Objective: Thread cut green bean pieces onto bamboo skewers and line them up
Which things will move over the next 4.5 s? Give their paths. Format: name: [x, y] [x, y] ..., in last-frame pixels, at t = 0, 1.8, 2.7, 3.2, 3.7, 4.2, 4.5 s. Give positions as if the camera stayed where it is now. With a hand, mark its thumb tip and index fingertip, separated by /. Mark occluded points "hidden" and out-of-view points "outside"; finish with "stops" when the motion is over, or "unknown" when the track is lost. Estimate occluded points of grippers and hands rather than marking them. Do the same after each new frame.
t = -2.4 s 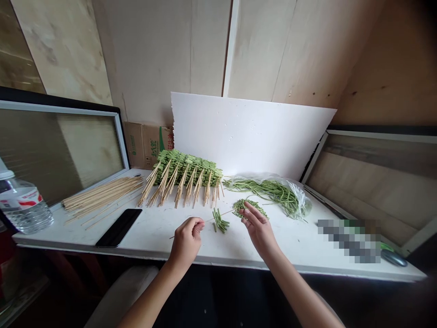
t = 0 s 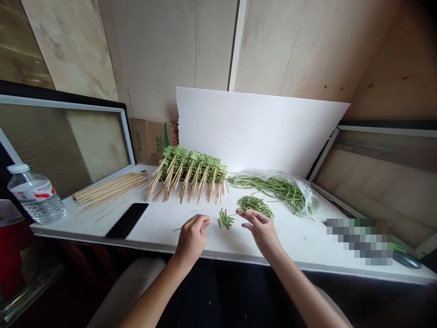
cut green bean piece: [240, 212] [219, 208] [228, 214] stops
cut green bean piece: hidden [232, 219] [246, 209] [244, 212] stops
right hand: [246, 213]/[245, 213] [233, 216]/[232, 219] [253, 207]/[248, 207] [250, 209]/[246, 210] [250, 210]/[245, 211] stops

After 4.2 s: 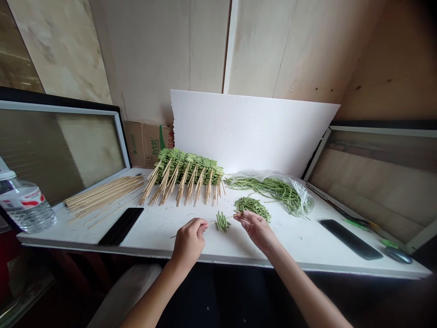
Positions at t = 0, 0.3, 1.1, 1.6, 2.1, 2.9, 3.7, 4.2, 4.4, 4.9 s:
bamboo skewer: [205, 224] [205, 224] [198, 219] [197, 217] [198, 218] [206, 223] stops
cut green bean piece: [239, 214] [238, 214] [216, 209] [215, 209] [215, 209] [225, 215] stops
cut green bean piece: hidden hidden hidden [228, 221] [231, 216] [239, 213] stops
left hand: [201, 225]/[207, 228] [200, 226]/[208, 228] [194, 220]/[199, 221] [193, 219]/[197, 221] [194, 219]/[198, 221] [203, 223]/[207, 226] [201, 224]/[206, 226] [198, 224]/[205, 227] stops
right hand: [246, 211]/[241, 213] [244, 212]/[239, 214] [232, 219]/[228, 218] [229, 220]/[230, 224] [232, 215]/[232, 214] [245, 210]/[241, 211] [245, 212]/[241, 213] [243, 213]/[239, 215] [242, 214]/[238, 215] [244, 211]/[240, 214]

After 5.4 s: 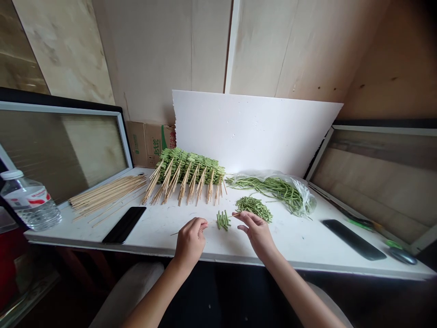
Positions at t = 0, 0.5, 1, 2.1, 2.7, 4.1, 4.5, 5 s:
bamboo skewer: [206, 224] [209, 225] [200, 218] [208, 222] [207, 222] [205, 224] [207, 223] [199, 217]
cut green bean piece: [236, 214] [231, 218] [219, 207] [230, 216] [229, 217] hidden hidden hidden
cut green bean piece: hidden hidden hidden [243, 213] [242, 213] [237, 217] [233, 220] [221, 207]
left hand: [198, 227]/[207, 228] [201, 229]/[211, 229] [195, 219]/[200, 221] [204, 222]/[208, 225] [203, 223]/[208, 225] [195, 226]/[205, 227] [200, 226]/[210, 227] [195, 218]/[199, 220]
right hand: [242, 213]/[238, 214] [234, 219]/[232, 222] [231, 216]/[229, 216] [249, 212]/[243, 211] [248, 210]/[243, 212] [243, 214]/[238, 215] [235, 220]/[232, 221] [228, 218]/[227, 220]

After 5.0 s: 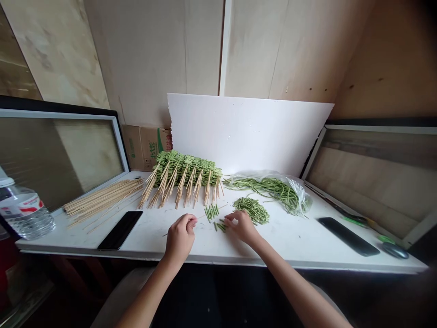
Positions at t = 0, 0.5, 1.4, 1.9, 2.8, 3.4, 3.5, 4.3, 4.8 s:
bamboo skewer: [196, 220] [196, 220] [205, 227] [204, 225] [202, 226] [203, 225] [203, 226] [204, 228] [200, 222]
cut green bean piece: [217, 209] [218, 210] [229, 218] [228, 217] [226, 219] hidden hidden hidden hidden
cut green bean piece: [225, 222] [227, 217] [238, 216] [236, 214] [235, 216] [235, 215] [234, 216] [230, 220] [226, 212]
left hand: [192, 221]/[196, 222] [192, 221]/[197, 222] [203, 225]/[205, 228] [201, 225]/[204, 228] [195, 227]/[203, 228] [194, 228]/[204, 228] [194, 229]/[204, 229] [195, 232]/[205, 233] [196, 223]/[201, 225]
right hand: [226, 219]/[225, 222] [223, 215]/[225, 216] [245, 213]/[241, 216] [246, 212]/[238, 215] [243, 214]/[238, 218] [242, 214]/[236, 217] [241, 215]/[234, 217] [239, 217]/[233, 220] [236, 217]/[231, 214]

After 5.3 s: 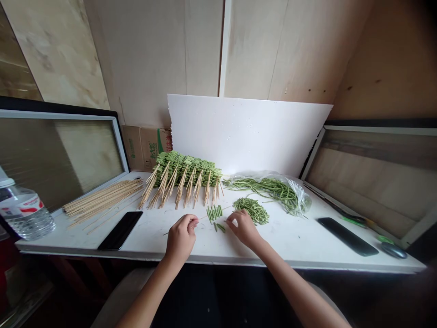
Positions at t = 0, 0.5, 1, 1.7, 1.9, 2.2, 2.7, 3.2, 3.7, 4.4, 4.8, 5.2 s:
cut green bean piece: [221, 210] [228, 213] [229, 215] hidden hidden hidden hidden hidden hidden hidden hidden hidden
cut green bean piece: [227, 222] [241, 214] [238, 214] [237, 215] [236, 215] [235, 215] [236, 214] [241, 211] [240, 213] [239, 215] [238, 216] [236, 218]
left hand: [193, 220]/[198, 222] [198, 222]/[202, 225] [200, 225]/[205, 227] [197, 227]/[204, 229] [197, 228]/[205, 230] [193, 230]/[204, 230] [193, 227]/[203, 227] [195, 221]/[200, 224] [197, 223]/[203, 226] [196, 225]/[204, 227] [196, 226]/[204, 229] [194, 229]/[204, 231]
right hand: [224, 221]/[227, 224] [246, 210]/[240, 213] [245, 211]/[239, 212] [243, 213]/[240, 214] [242, 213]/[239, 215] [241, 215]/[238, 217] [241, 215]/[238, 212] [247, 211]/[243, 211] [246, 214]/[242, 213] [244, 214]/[239, 215] [242, 215]/[240, 217] [241, 217]/[237, 219]

